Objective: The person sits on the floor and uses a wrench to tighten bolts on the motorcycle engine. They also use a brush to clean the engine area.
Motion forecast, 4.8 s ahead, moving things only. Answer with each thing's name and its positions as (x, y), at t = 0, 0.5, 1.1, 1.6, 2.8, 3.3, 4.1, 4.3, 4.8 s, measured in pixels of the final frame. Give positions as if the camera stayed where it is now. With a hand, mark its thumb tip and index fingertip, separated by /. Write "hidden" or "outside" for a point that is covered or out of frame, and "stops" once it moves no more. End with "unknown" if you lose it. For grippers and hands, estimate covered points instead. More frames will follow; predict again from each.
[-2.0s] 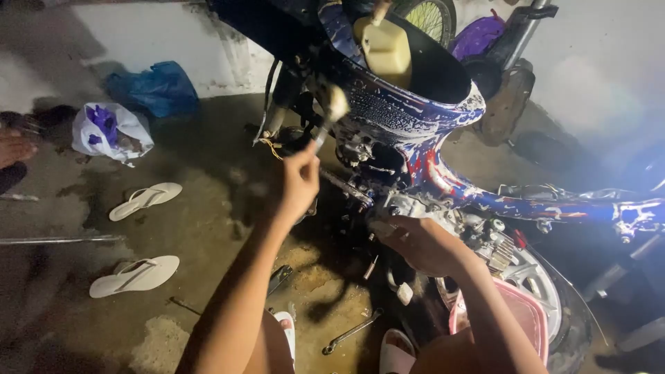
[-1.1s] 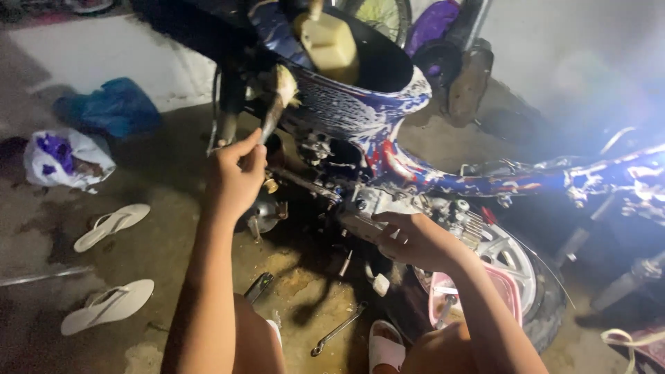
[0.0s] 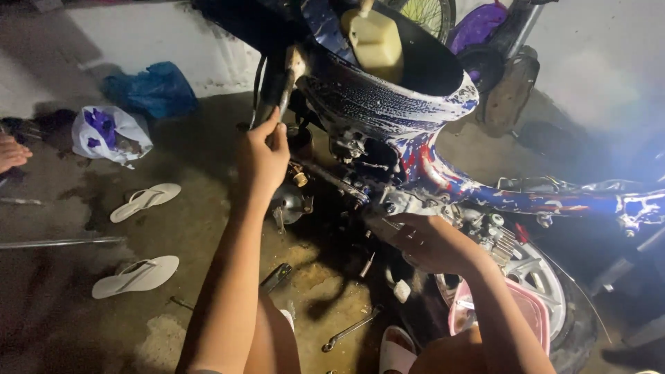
paintbrush with pale bristles and dark handle: (288, 89) (317, 134) (394, 167) (413, 205) (517, 322) (519, 320) (516, 333) (532, 315) (442, 203)
left hand: (282, 128)/(279, 109) (313, 156)/(312, 142) (378, 192)/(382, 180) (402, 223)/(393, 211) (472, 230)/(453, 203) (459, 226)/(444, 206) (429, 221)/(420, 204) (418, 229)/(406, 214) (335, 203)/(311, 211)
right hand: (398, 243)/(386, 222) (385, 239)/(379, 218) (406, 245)/(401, 233) (420, 250)/(415, 230) (526, 311)/(523, 306) (553, 302)/(556, 305) (536, 316)/(542, 326) (575, 296)/(582, 319) (486, 213)/(482, 211)

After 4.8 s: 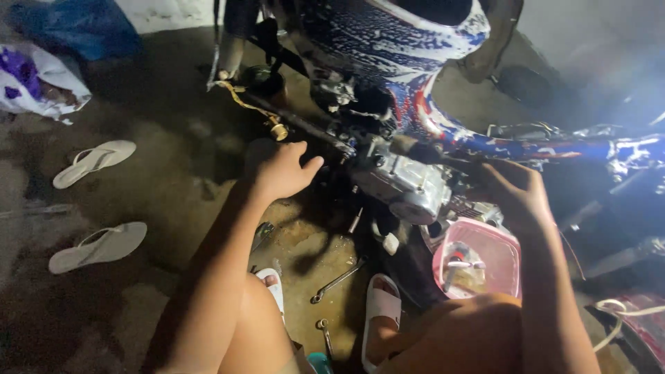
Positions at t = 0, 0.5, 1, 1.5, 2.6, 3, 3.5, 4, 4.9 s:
paintbrush with pale bristles and dark handle: (434, 156) (374, 135) (354, 138) (355, 143) (344, 147) (335, 144) stops
left hand: (320, 160)/(292, 170) (276, 175)/(264, 172) (296, 171)/(284, 172) (295, 167)/(285, 172) (297, 168)/(288, 158) (291, 164)/(280, 151) (288, 164)/(278, 151) (291, 161)/(282, 150) (294, 165)/(287, 155)
right hand: (482, 165)/(475, 162) (375, 145)/(373, 135) (360, 177)/(365, 145) (364, 175)/(360, 170) (337, 156)/(328, 169) (324, 156)/(324, 167) (333, 163)/(335, 169) (335, 157)/(331, 167) (332, 163)/(342, 159)

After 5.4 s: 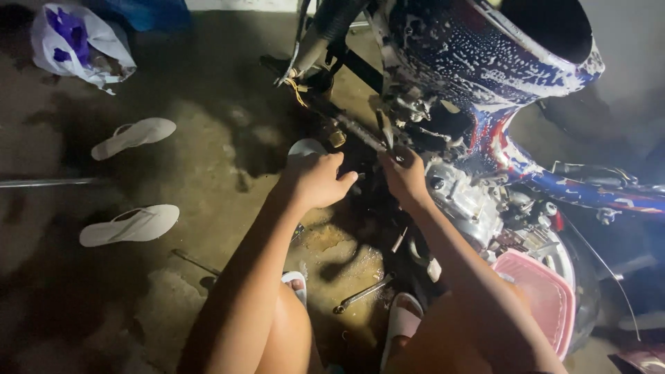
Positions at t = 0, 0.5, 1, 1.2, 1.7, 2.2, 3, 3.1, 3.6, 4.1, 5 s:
paintbrush with pale bristles and dark handle: (387, 131) (382, 131) (379, 122) (379, 115) (392, 107) (382, 132) (379, 139) (385, 142) (386, 149) (386, 145) (422, 154)
left hand: (354, 174)/(337, 158) (356, 173)/(338, 159) (357, 175)/(341, 173) (357, 176)/(338, 182) (352, 173)/(334, 186) (356, 170)/(338, 163) (354, 170)/(334, 161) (350, 167)/(330, 159) (356, 172)/(341, 181) (356, 173)/(338, 163) (350, 171)/(329, 157)
right hand: (383, 152)/(390, 151) (377, 150)/(378, 165) (370, 142)/(365, 157) (365, 140)/(359, 154) (381, 125)/(372, 140) (373, 149)/(369, 159) (366, 161)/(373, 172) (372, 161)/(374, 172) (373, 170)/(366, 177) (369, 164)/(363, 171) (410, 180)/(397, 185)

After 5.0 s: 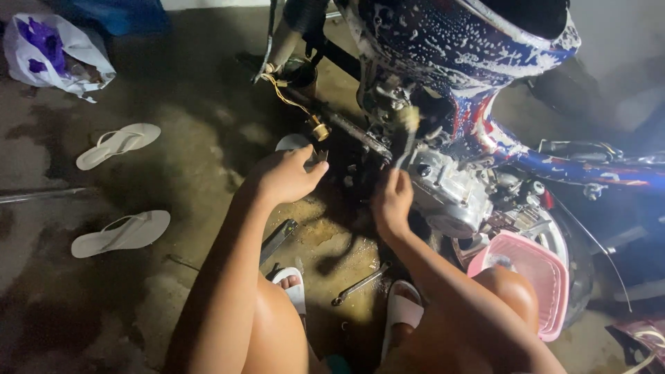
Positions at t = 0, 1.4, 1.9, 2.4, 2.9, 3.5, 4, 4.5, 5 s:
paintbrush with pale bristles and dark handle: (405, 143) (394, 134) (386, 138) (387, 132) (390, 136) (510, 237) (495, 279) (533, 263) (426, 143)
left hand: (328, 165)/(309, 152) (341, 180)/(318, 163) (349, 178)/(328, 161) (348, 179)/(324, 163) (345, 175)/(324, 158) (396, 189)/(376, 168) (380, 189)/(358, 170) (363, 185)/(342, 184) (359, 180)/(341, 184)
right hand: (395, 170)/(382, 175) (397, 163)/(394, 166) (391, 157)/(380, 166) (392, 153)/(383, 169) (395, 157)/(384, 168) (530, 254)/(528, 253) (499, 273)/(500, 270) (551, 275)/(549, 280) (443, 171)/(433, 173)

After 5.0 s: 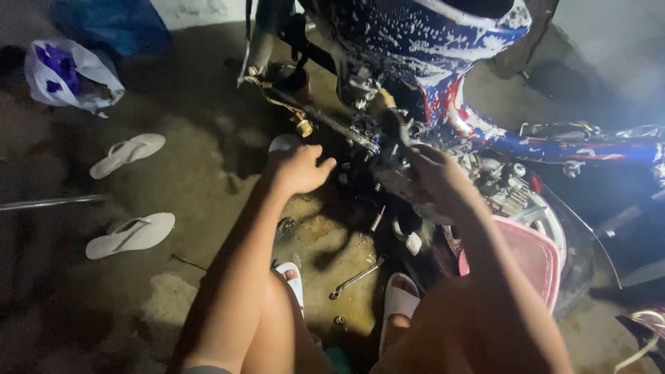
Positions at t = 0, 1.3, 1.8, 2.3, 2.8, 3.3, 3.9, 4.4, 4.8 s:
paintbrush with pale bristles and dark handle: (395, 127) (351, 112) (377, 114) (366, 117) (400, 123) (398, 119) (406, 118) (377, 126) (384, 121)
left hand: (332, 165)/(318, 171) (325, 159)/(313, 159) (333, 156)/(320, 153) (346, 154)/(332, 154) (340, 156)/(323, 152) (341, 155)/(328, 146) (341, 155)/(322, 148) (339, 155)/(321, 148) (337, 156)/(319, 158)
right hand: (412, 152)/(404, 156) (359, 135)/(353, 137) (382, 139)/(375, 141) (378, 146)/(374, 137) (404, 160)/(407, 141) (407, 153)/(408, 147) (407, 151)/(408, 142) (381, 166)/(387, 147) (387, 158)/(388, 152)

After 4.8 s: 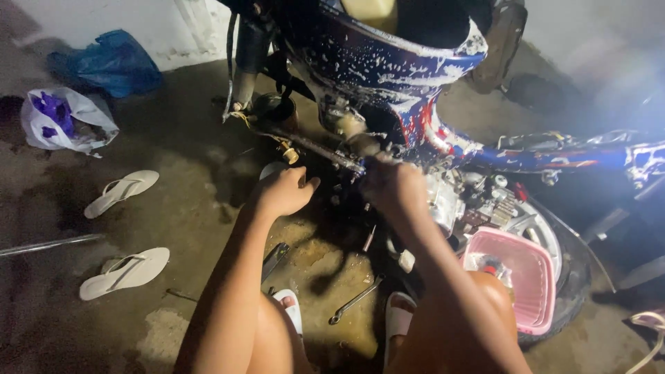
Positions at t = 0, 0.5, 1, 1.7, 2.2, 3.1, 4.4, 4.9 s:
paintbrush with pale bristles and dark handle: (365, 145) (361, 144) (352, 123) (360, 121) (365, 108) (381, 112) (458, 142) (433, 166)
left hand: (321, 183)/(305, 185) (317, 182)/(302, 183) (324, 180)/(310, 176) (333, 179)/(326, 181) (316, 184)/(306, 185) (319, 187)/(307, 192) (324, 181)/(315, 172) (332, 181)/(320, 169)
right hand: (371, 181)/(371, 174) (368, 186)/(373, 164) (358, 153)/(355, 142) (365, 144)/(368, 143) (394, 143)/(392, 133) (421, 143)/(407, 125) (478, 176)/(472, 157) (446, 190)/(446, 184)

